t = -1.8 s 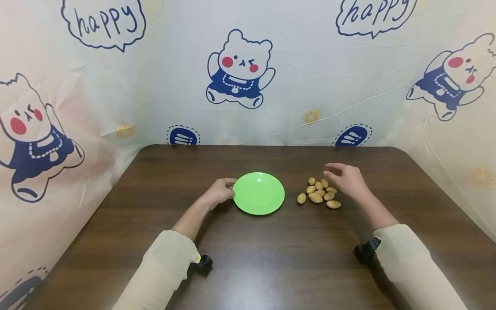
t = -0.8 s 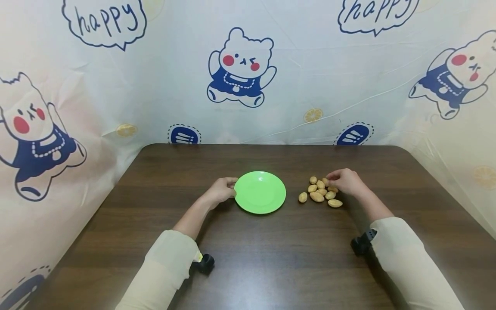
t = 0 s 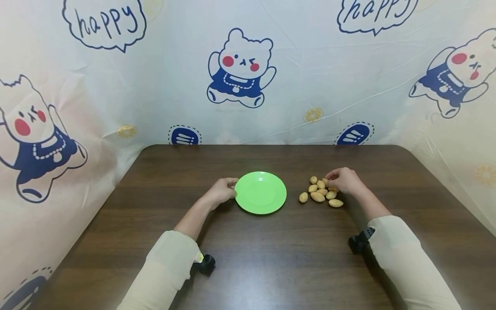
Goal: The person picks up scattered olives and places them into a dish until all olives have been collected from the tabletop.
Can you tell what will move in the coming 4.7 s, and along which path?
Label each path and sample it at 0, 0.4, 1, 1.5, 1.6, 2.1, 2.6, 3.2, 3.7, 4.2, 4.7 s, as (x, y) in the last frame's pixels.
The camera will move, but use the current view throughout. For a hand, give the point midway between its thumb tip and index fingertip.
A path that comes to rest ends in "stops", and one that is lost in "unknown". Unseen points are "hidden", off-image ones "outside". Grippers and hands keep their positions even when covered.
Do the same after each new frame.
tan olive: (325, 182) (326, 179) (323, 174) (312, 172) (310, 172) (298, 172) (285, 173) (267, 175) (250, 180) (245, 186) (244, 188)
right hand: (320, 182) (320, 179) (317, 173) (307, 172) (305, 172) (293, 172) (279, 172) (261, 175) (244, 181) (236, 186) (236, 188)

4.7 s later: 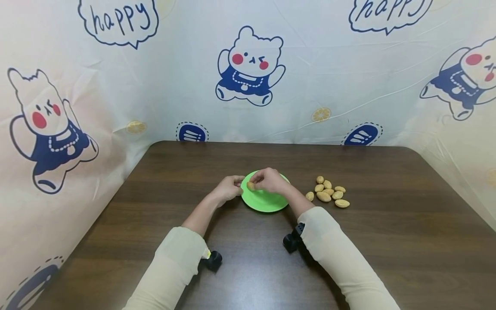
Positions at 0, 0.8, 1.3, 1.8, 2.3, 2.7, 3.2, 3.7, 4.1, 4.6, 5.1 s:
right hand: (242, 185) (243, 185) (253, 182) (270, 174) (286, 176) (301, 182) (313, 190) (318, 196) stops

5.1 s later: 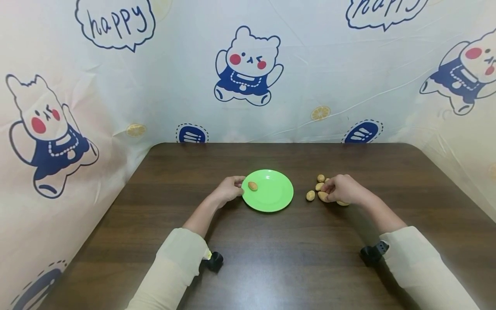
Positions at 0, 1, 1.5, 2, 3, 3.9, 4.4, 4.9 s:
tan olive: (324, 196) (318, 190) (312, 186) (305, 183) (286, 182) (267, 178) (261, 178) (257, 181)
right hand: (317, 197) (312, 191) (306, 187) (299, 184) (279, 182) (260, 178) (254, 177) (250, 180)

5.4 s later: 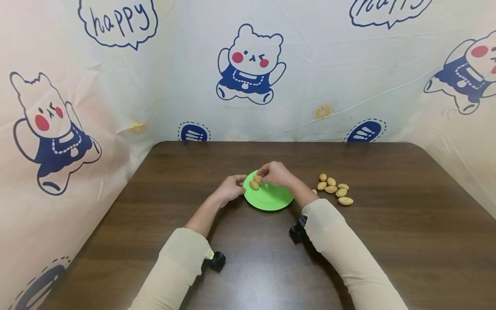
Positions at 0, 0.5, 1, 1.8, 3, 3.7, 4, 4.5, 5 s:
right hand: (251, 178) (252, 177) (259, 177) (284, 178) (306, 195) (305, 196) (305, 195) (304, 196) (303, 200)

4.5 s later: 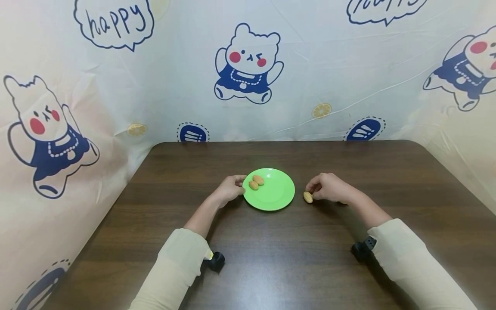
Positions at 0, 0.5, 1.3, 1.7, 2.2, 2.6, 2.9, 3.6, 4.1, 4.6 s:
tan olive: (308, 197) (308, 198) (306, 196) (303, 193) (298, 191) (292, 189) (291, 188) (284, 181) (279, 179) (274, 177)
right hand: (304, 196) (302, 199) (301, 197) (297, 196) (290, 193) (285, 191) (284, 190) (277, 182) (272, 180) (268, 178)

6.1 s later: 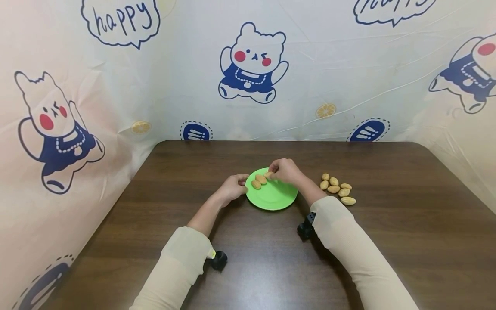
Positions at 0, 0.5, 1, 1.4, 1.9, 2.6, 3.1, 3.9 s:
right hand: (262, 175) (262, 175) (266, 175) (271, 177) (279, 177) (299, 175) (315, 174) (334, 178)

